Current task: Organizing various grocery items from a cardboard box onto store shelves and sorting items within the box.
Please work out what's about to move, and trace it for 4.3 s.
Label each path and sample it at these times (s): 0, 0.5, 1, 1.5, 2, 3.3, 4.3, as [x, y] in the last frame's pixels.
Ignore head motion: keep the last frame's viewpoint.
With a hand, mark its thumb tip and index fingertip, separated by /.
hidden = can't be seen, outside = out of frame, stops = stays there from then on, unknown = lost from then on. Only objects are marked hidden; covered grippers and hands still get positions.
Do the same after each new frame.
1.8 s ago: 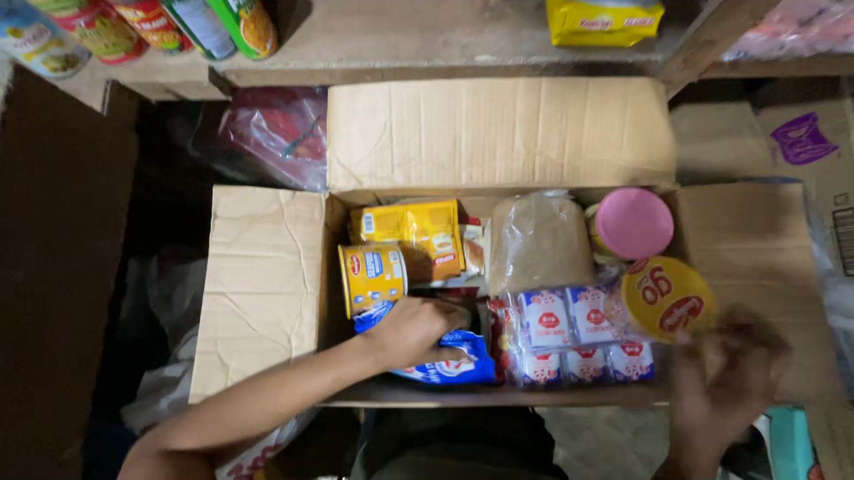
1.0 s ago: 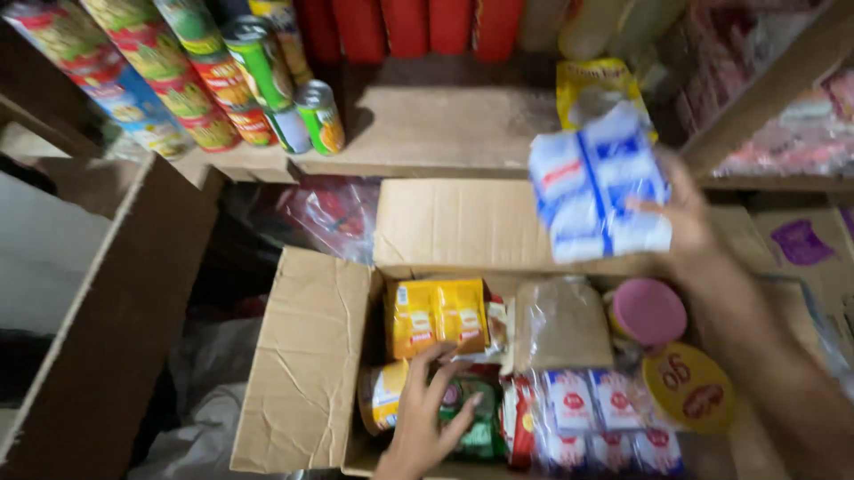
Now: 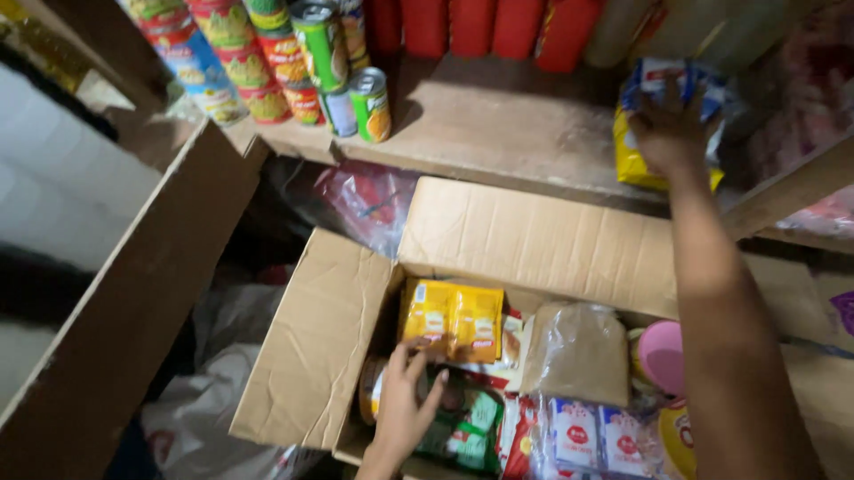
blue and white sachet pack: [671, 96] hidden hidden hidden [646, 132] stops
yellow instant noodle cup: [378, 391] [389, 385] [401, 378] [382, 372] [356, 370] [365, 384] [513, 232]
green pouch: [464, 424] [464, 424] [464, 424] [424, 454] [440, 446] [711, 131] [727, 126]
left hand: [443, 376]/[435, 357] [426, 418]/[423, 366] [414, 414]/[398, 346] [404, 404]/[358, 344] [388, 406]/[309, 362] [397, 401]/[325, 359] [486, 230]/[498, 219]
right hand: [628, 118]/[637, 94] [578, 200]/[572, 195] [459, 358]/[460, 346] [435, 461]/[455, 419] [450, 465]/[448, 415] [633, 146]/[702, 103] [604, 405]/[621, 367]

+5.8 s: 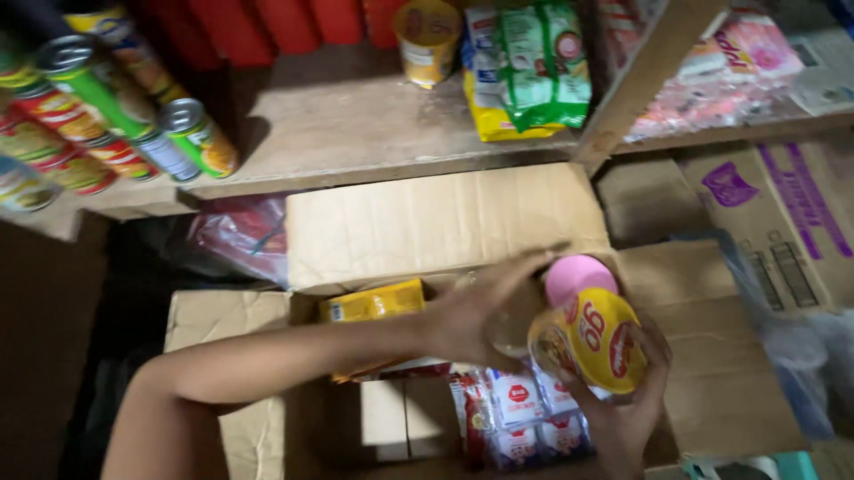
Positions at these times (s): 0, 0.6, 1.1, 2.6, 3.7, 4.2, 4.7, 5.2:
yellow Go noodle cup: [595, 341] [446, 28] [414, 10] [439, 7] stops
tub with pink lid: [579, 279] [578, 293] [575, 293] [544, 241] hidden hidden hidden hidden
yellow-orange sachet pack: [378, 313] [378, 313] [378, 313] [378, 313] [378, 313] [378, 313] [378, 313] [396, 322]
left hand: [524, 372]/[544, 251] [444, 62]/[404, 25] [441, 30]/outside [537, 287]/[515, 205] unknown
right hand: [562, 372]/[636, 331] [560, 319]/[600, 277] [557, 321]/[588, 285] [573, 325]/[600, 309] [555, 323]/[572, 297] [551, 314]/[567, 297] [553, 312]/[564, 304] [543, 328]/[557, 321]

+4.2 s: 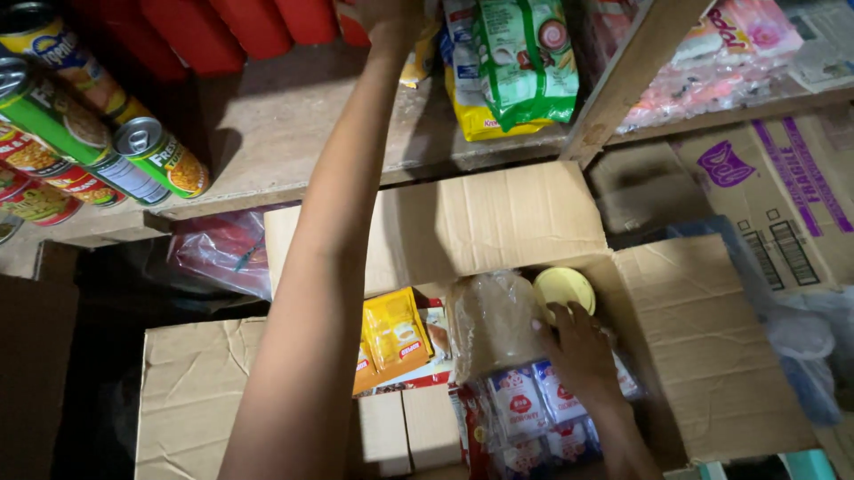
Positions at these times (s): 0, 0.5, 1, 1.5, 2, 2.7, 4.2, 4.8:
yellow-orange sachet pack: [392, 339] [392, 339] [376, 344] [380, 366] [388, 374] [389, 384] outside hidden
right hand: [538, 326]/[554, 305] [539, 324]/[551, 313] [530, 341]/[545, 330] [532, 341]/[549, 330] [536, 344]/[549, 328] [540, 337]/[552, 327] [543, 321]/[558, 310] [542, 333]/[554, 323]

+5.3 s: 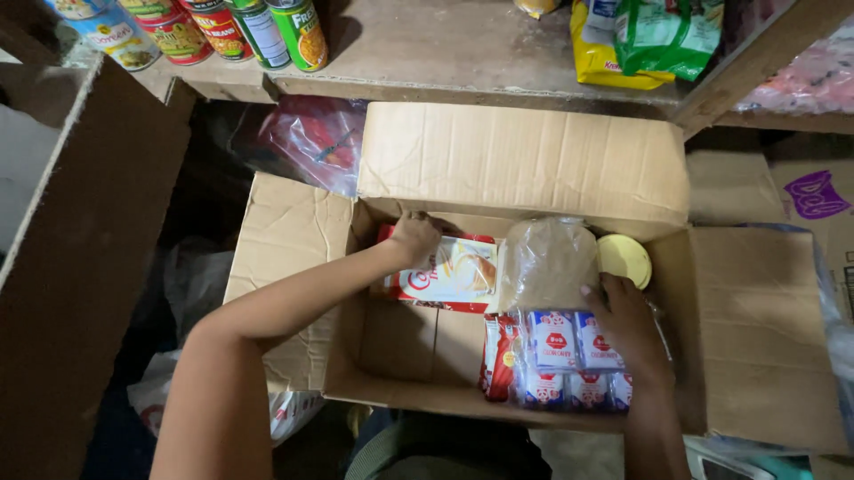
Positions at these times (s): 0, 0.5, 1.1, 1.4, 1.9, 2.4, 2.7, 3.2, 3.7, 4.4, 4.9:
Coffee-mate pouch: [443, 271] [484, 286] [606, 163] [618, 58] outside outside outside stops
red Great Taste coffee pouch: hidden [464, 267] [464, 267] [464, 267] [464, 267] [464, 267] [464, 267] [446, 262] [441, 273] outside outside
left hand: [425, 254]/[429, 228] [447, 275]/[468, 239] [552, 191]/[520, 168] [586, 63]/[576, 36] outside outside [639, 138]/[646, 74] [453, 259]/[447, 234] [432, 274]/[438, 249] outside outside
right hand: [586, 290]/[600, 275] [544, 325]/[549, 263] [639, 230]/[643, 205] [646, 242]/[660, 221] [639, 290]/[647, 266] [628, 288]/[635, 269] [628, 296]/[632, 282] [619, 296]/[625, 284] [617, 297]/[621, 285] [620, 297]/[624, 283] [611, 290]/[618, 279]

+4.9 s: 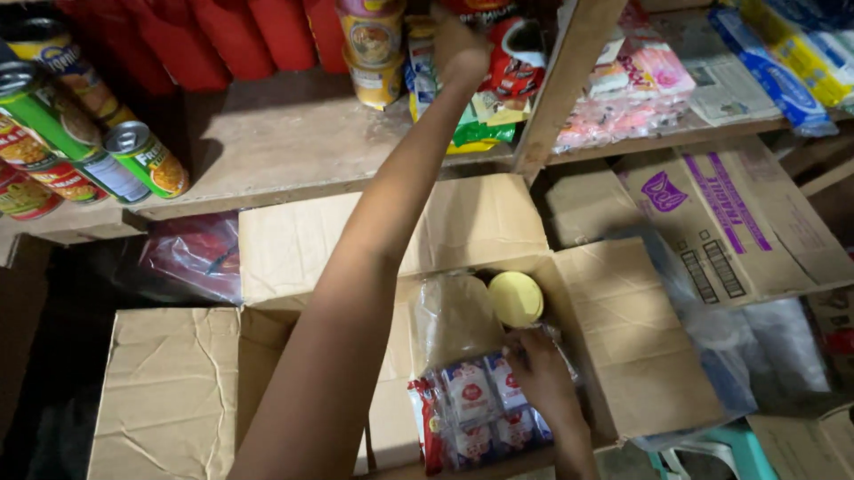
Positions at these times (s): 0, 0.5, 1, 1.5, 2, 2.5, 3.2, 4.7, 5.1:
red Great Taste coffee pouch: [507, 51] [499, 56] [486, 64] stops
bag of brown sugar: [454, 319] [454, 319] [454, 319] [460, 320] [441, 342] [341, 299] [379, 123] [307, 146] [307, 146]
bag of white sugar: hidden hidden hidden hidden hidden [446, 344] [446, 344] [433, 349] [412, 360]
right hand: [507, 352]/[511, 339] [504, 356]/[507, 342] [494, 331]/[500, 297] [457, 308]/[477, 266] [455, 343]/[445, 290] [393, 276]/[397, 229] [410, 99]/[448, 83] [435, 350]/[440, 302] [432, 370]/[423, 313]

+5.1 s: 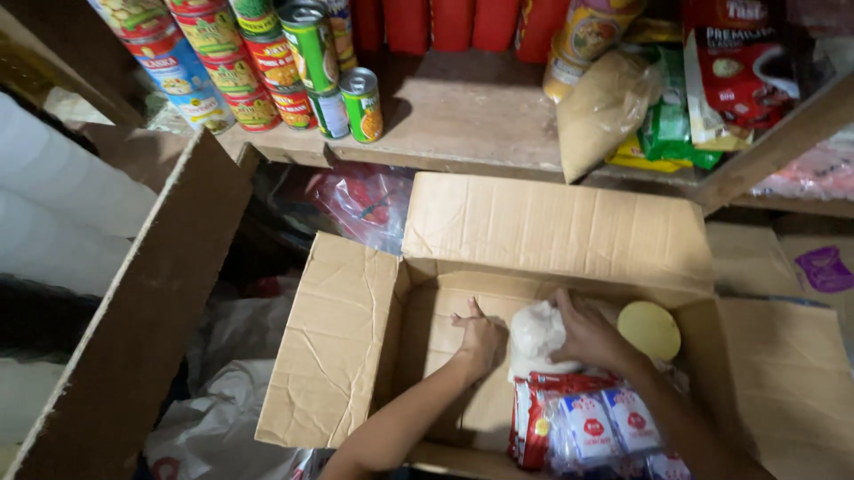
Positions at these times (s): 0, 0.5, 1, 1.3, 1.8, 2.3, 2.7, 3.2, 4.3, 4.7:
bag of white sugar: [542, 340] [541, 310] [569, 108] [551, 108] [542, 108] [548, 123] stops
small green juice can: [362, 105] [362, 105] [362, 105] [362, 105] [362, 105] [362, 97] [397, 93] hidden hidden hidden
left hand: [496, 340]/[486, 322] [495, 342]/[500, 315] [499, 336]/[490, 320] [503, 337]/[493, 322] [513, 350]/[514, 339] [424, 125]/[390, 81] [395, 125]/[396, 87] [398, 61]/[395, 40] [509, 237]/[515, 183] [476, 263]/[476, 217]
right hand: [552, 356]/[555, 301] [544, 315]/[549, 268] [577, 76]/[613, 59] [557, 68]/[592, 57] [547, 76]/[597, 57] [523, 231]/[541, 201] [520, 229]/[536, 203] [518, 232]/[532, 212] [528, 237]/[542, 215] [628, 321]/[648, 308]

